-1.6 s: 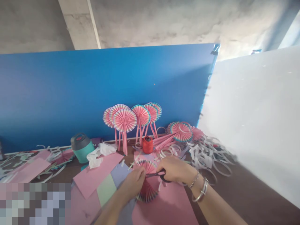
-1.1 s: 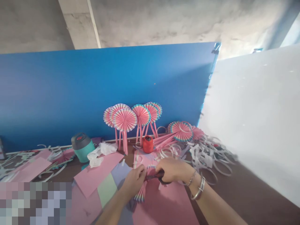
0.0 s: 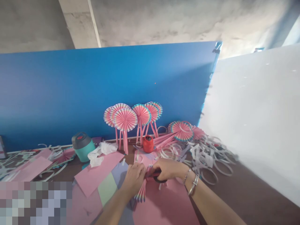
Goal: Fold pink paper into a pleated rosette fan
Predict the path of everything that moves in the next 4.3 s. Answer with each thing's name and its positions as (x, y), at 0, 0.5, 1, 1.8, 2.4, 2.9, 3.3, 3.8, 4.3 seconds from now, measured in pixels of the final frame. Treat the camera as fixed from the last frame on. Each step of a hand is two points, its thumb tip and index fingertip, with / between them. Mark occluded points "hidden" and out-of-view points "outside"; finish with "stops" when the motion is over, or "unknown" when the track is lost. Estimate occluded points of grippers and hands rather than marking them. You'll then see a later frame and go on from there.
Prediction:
pink pleated paper fan: (143, 184) (143, 184) (144, 183) (145, 183) (147, 182) (147, 182) (148, 180) (126, 160) (125, 160)
black-handled scissors: (155, 175) (155, 174) (155, 174) (160, 173) (175, 158) (176, 161) stops
left hand: (143, 168)/(144, 175) (143, 169)/(144, 176) (142, 169)/(144, 175) (141, 164)/(143, 172) (125, 157)/(124, 157) (124, 158)/(125, 157) (149, 184)/(147, 181) (127, 159)/(129, 162) (125, 159)/(127, 163)
right hand: (159, 180)/(150, 178) (159, 181)/(150, 178) (158, 180)/(148, 178) (166, 182)/(156, 171) (177, 157)/(176, 152) (177, 160)/(176, 154) (158, 158)/(150, 156) (155, 163)/(154, 165) (153, 164)/(151, 165)

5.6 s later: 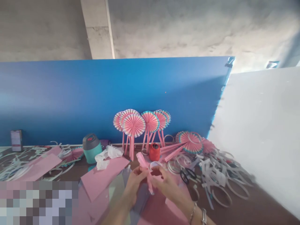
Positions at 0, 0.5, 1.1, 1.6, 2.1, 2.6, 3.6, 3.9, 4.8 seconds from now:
pink pleated paper fan: (146, 173) (146, 175) (143, 171) (145, 181) (145, 188) (145, 189) (145, 174) (144, 176) hidden
left hand: (149, 172)/(145, 176) (145, 170)/(147, 173) (142, 168)/(141, 171) (145, 177)/(145, 178) (146, 186)/(150, 177) (145, 186)/(149, 178) (147, 171)/(149, 169) (145, 171)/(145, 167) unknown
right hand: (150, 177)/(151, 170) (156, 177)/(156, 179) (160, 180)/(157, 179) (163, 176)/(160, 177) (161, 180)/(158, 181) (161, 181)/(159, 183) (163, 176)/(157, 175) (162, 176)/(157, 175) (176, 172)/(175, 174)

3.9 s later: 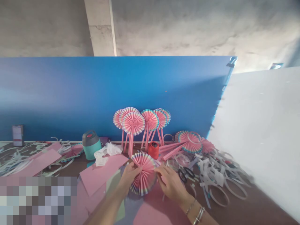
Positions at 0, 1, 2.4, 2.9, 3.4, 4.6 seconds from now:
curled white tape strip: hidden (172, 164) (176, 152) (163, 162) (152, 168) (154, 163)
right hand: (160, 173)/(155, 172) (174, 171)/(173, 172) (185, 153)/(179, 156) (169, 160)/(166, 164) (159, 174)/(157, 171) (155, 172)/(158, 179)

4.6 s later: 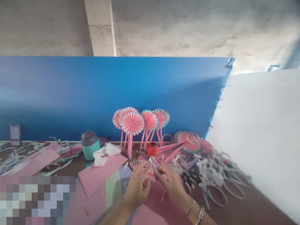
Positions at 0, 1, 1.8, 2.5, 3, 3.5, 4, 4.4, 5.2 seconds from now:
curled white tape strip: (153, 163) (151, 165) (152, 166) (152, 165) (152, 166) (152, 166) (152, 166) (135, 154) hidden
left hand: (148, 179)/(153, 165) (146, 171)/(146, 175) (144, 169)/(144, 170) (144, 169)/(144, 171) (144, 170)/(144, 172) (144, 170)/(144, 173) (143, 169)/(144, 172) (128, 158)/(128, 159) (139, 164)/(139, 160)
right hand: (154, 172)/(157, 179) (157, 173)/(152, 175) (159, 170)/(157, 172) (161, 170)/(156, 173) (161, 170)/(157, 173) (160, 169)/(158, 173) (159, 168)/(158, 176) (167, 164)/(165, 167) (160, 169)/(158, 172)

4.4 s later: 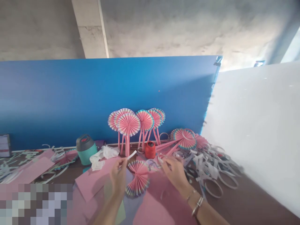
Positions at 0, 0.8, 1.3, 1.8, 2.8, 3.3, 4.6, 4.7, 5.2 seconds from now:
pink pleated paper fan: (137, 178) (137, 178) (139, 174) (146, 170) (149, 169) (150, 170) (150, 167) stops
left hand: (125, 160)/(125, 161) (136, 165)/(136, 161) (139, 179)/(136, 166) (144, 180)/(152, 164) (140, 177)/(151, 164) (142, 177)/(152, 165) (147, 170)/(151, 162) stops
right hand: (164, 163)/(162, 165) (157, 168)/(156, 170) (152, 170)/(152, 175) (157, 164)/(157, 168) (159, 172)/(159, 175) (158, 174)/(158, 176) (159, 168)/(156, 171) (158, 168)/(156, 171) (159, 169)/(158, 162)

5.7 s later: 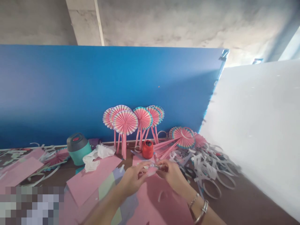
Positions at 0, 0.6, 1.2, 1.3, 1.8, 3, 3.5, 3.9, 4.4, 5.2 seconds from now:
left hand: (147, 175)/(150, 165) (153, 170)/(148, 157) (152, 170)/(148, 159) (153, 170)/(150, 166) (153, 176)/(151, 180) (149, 175)/(147, 179) (149, 177)/(148, 182) stops
right hand: (158, 170)/(158, 165) (151, 168)/(154, 174) (158, 160)/(159, 169) (158, 160)/(159, 170) (158, 160)/(159, 169) (152, 172)/(152, 177) (152, 172)/(154, 180) (152, 173)/(155, 181) (153, 175)/(155, 182) (153, 175)/(152, 179)

